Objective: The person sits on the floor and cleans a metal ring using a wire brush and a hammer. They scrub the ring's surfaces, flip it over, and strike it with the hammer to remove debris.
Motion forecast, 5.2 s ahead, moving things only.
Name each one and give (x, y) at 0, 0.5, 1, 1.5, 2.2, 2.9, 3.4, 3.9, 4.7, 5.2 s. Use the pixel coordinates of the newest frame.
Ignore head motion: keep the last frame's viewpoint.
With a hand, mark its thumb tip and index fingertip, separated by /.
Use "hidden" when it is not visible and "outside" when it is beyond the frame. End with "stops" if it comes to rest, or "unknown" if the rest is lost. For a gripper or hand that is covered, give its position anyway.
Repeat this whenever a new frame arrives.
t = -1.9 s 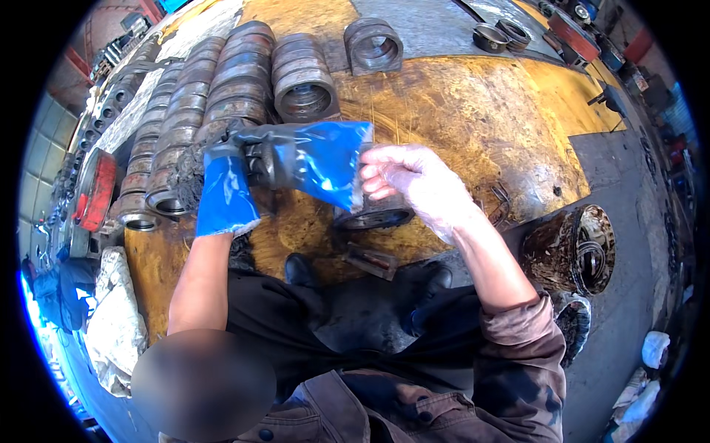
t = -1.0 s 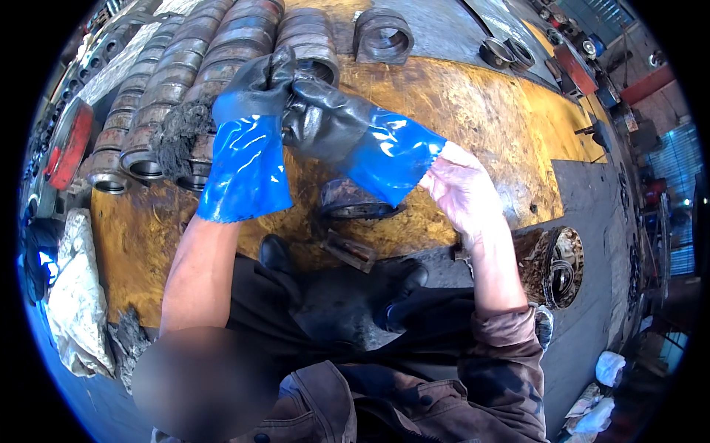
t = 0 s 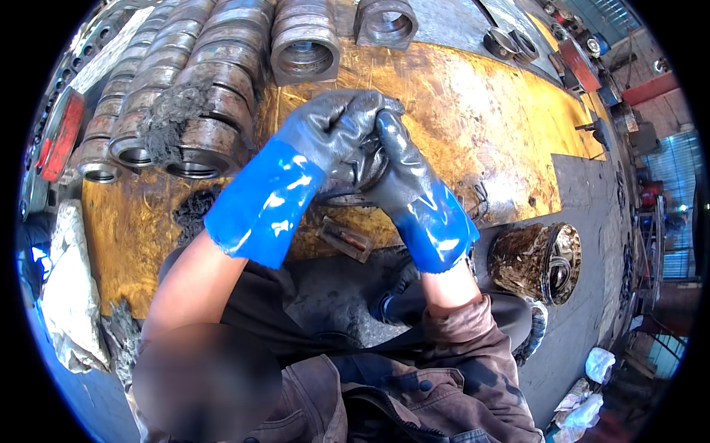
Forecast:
rusty metal ring housing: (346, 195) (346, 195) (346, 195) (346, 195) (368, 185) stops
flat scrubbing tool with wooden handle: (345, 239) (345, 239) (334, 239) (422, 208) (419, 207) (406, 206) (396, 203) (380, 194) (384, 202) (432, 219)
left hand: (378, 104)/(385, 105) (321, 88)/(327, 82) (325, 102)/(327, 93) (322, 104)/(320, 93) (343, 205)/(340, 153) (342, 202)/(340, 156) (341, 197)/(338, 154) (341, 192)/(340, 158) (345, 194)/(341, 153) (350, 175)/(345, 150)
right hand: (388, 116)/(348, 108) (352, 242)/(362, 235) (344, 242)/(348, 239) (449, 209)/(428, 204) (405, 208)/(407, 195) (394, 204)/(391, 189) (379, 199)/(380, 189) (363, 195)/(364, 180) (367, 205)/(372, 189) (414, 239)/(413, 226)

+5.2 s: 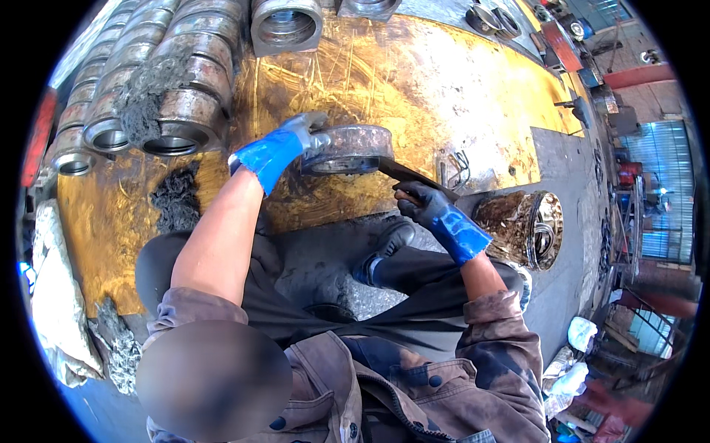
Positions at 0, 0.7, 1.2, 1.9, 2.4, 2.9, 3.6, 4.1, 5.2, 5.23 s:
rusty metal ring housing: (347, 151) (330, 148) (336, 149) (341, 149) (341, 148) (341, 148) (356, 143) (353, 124) stops
flat scrubbing tool with wooden handle: (416, 181) (374, 166) (358, 173) (329, 184) (332, 191) (344, 191) (389, 181) (399, 163) stops
left hand: (329, 139)/(322, 115) (293, 124)/(297, 120) (310, 123)/(313, 125) (317, 127)/(318, 127) (317, 127)/(317, 125) (319, 133)/(321, 131) (347, 163)/(341, 118) (341, 115)/(339, 90) (344, 104)/(332, 81) (347, 104)/(336, 83)
right hand: (399, 201)/(397, 189) (366, 193)/(359, 177) (350, 200)/(342, 187) (316, 187)/(317, 184) (316, 192)/(316, 185) (324, 193)/(324, 190) (375, 189)/(377, 185) (390, 175)/(392, 174) (387, 168)/(388, 167) (385, 170)/(386, 170)

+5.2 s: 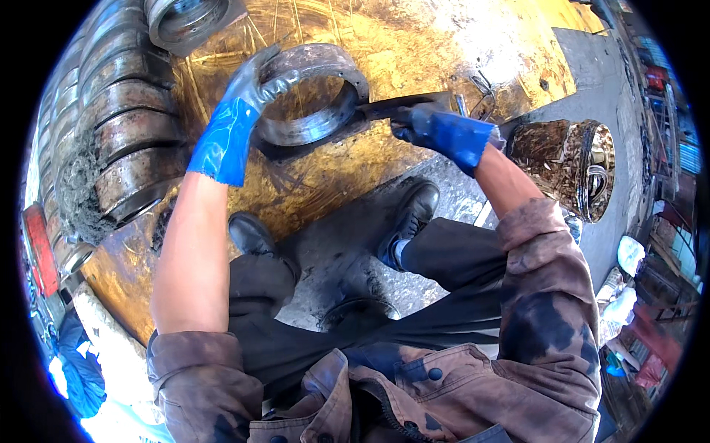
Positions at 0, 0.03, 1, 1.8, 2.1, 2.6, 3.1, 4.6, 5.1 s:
rusty metal ring housing: (311, 96) (319, 94) (312, 95) (312, 99) (316, 98) (314, 110) (330, 135) (333, 127) (349, 127)
flat scrubbing tool with wooden handle: (404, 107) (406, 109) (354, 140) (319, 160) (290, 157) (312, 128) (400, 146) (404, 89) (409, 80)
left hand: (298, 75)/(278, 48) (304, 74)/(284, 47) (303, 76)/(283, 49) (306, 72)/(287, 52) (286, 60)/(292, 55) (288, 70)/(293, 62) (285, 99)/(291, 91) (306, 170)/(271, 124) (300, 169)/(273, 125)
right hand: (394, 128)/(396, 124) (392, 130)/(394, 128) (345, 164)/(345, 159) (315, 187)/(303, 171) (287, 179)/(275, 165) (319, 160)/(328, 152) (395, 179)/(403, 169) (394, 92)/(389, 93) (397, 84)/(398, 81)

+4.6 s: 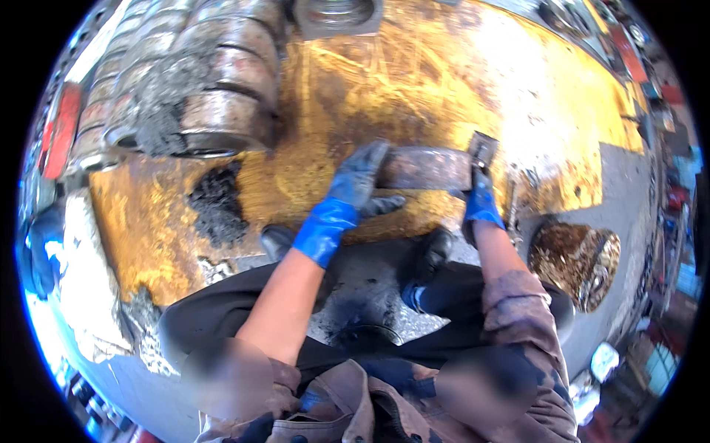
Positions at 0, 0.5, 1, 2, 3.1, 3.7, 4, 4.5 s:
rusty metal ring housing: (425, 169) (432, 174) (322, 162) (309, 153) stops
flat scrubbing tool with wooden handle: (480, 161) (484, 154) (382, 95) (341, 137) (310, 139) (306, 149) (317, 153) (328, 183)
left hand: (397, 195)/(386, 144) (383, 192)/(380, 145) (300, 196)/(262, 171) (141, 147)/(117, 127) (106, 145)/(96, 131) (113, 141)/(100, 129) (109, 141)/(102, 124) (133, 131)/(113, 121)
right hand: (474, 160)/(467, 158) (474, 153)/(475, 151) (367, 108)/(367, 105) (334, 137)/(331, 141) (307, 145)/(311, 141) (303, 172)/(307, 166) (300, 177)/(302, 165) (318, 191)/(318, 180)

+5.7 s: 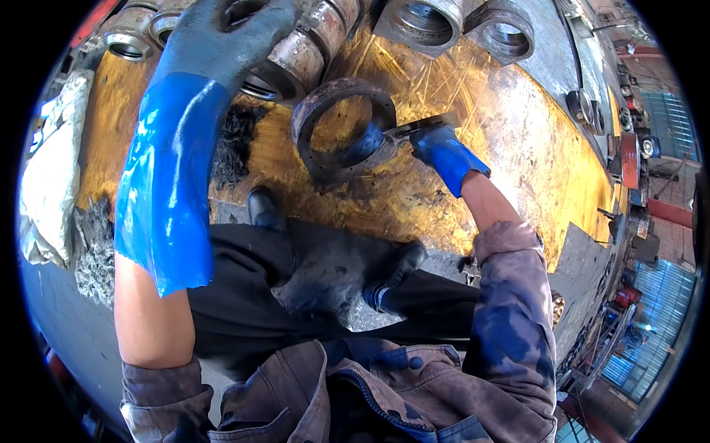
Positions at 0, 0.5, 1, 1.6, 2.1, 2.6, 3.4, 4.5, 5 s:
flat scrubbing tool with wooden handle: (422, 126) (433, 142) (431, 142) (427, 136) (428, 130) (396, 169) (336, 194) (306, 145) (375, 171)
left hand: (290, 20)/outside (291, 19)/outside (281, 21)/outside (297, 25)/outside (289, 34)/outside (285, 23)/outside (296, 23)/outside (260, 23)/outside (253, 27)/outside
right hand: (419, 153)/(425, 148) (426, 165)/(432, 160) (420, 163)/(425, 158) (421, 159)/(423, 152) (430, 162)/(431, 159) (391, 188)/(392, 179) (331, 201)/(332, 195) (335, 130)/(311, 136) (389, 161)/(380, 163)

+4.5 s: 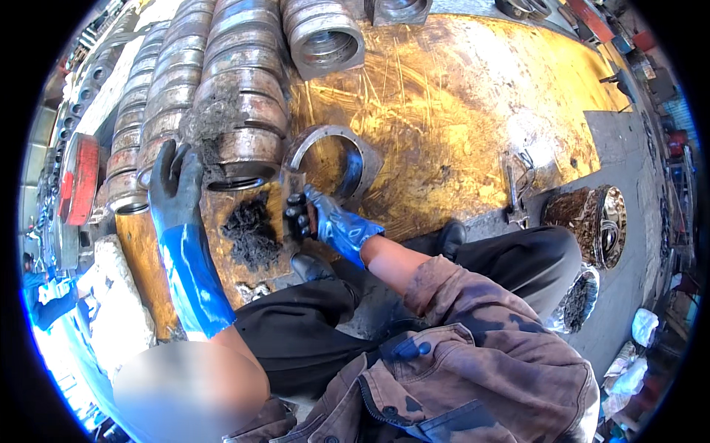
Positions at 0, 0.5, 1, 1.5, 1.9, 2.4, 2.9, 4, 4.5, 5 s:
flat scrubbing tool with wooden handle: (295, 207) (368, 189) (358, 170) (346, 146) (341, 142) (324, 182) (334, 178) (388, 213) (377, 231) (408, 208)
left hand: (190, 160)/(170, 146) (188, 165)/(169, 149) (193, 162)/(172, 146) (195, 160)/(175, 142) (200, 158)/(175, 137) (204, 148)/(178, 135) (202, 151)/(177, 135) (214, 146)/(191, 130) (204, 157)/(185, 140) (229, 145)/(212, 127)
right hand: (309, 182)/(294, 199) (374, 174)/(367, 181) (362, 154)/(354, 162) (340, 141)/(338, 149) (325, 148)/(327, 149) (320, 187)/(324, 190) (335, 209)/(334, 201) (396, 216)/(403, 219) (376, 230)/(379, 236) (404, 208)/(405, 214)

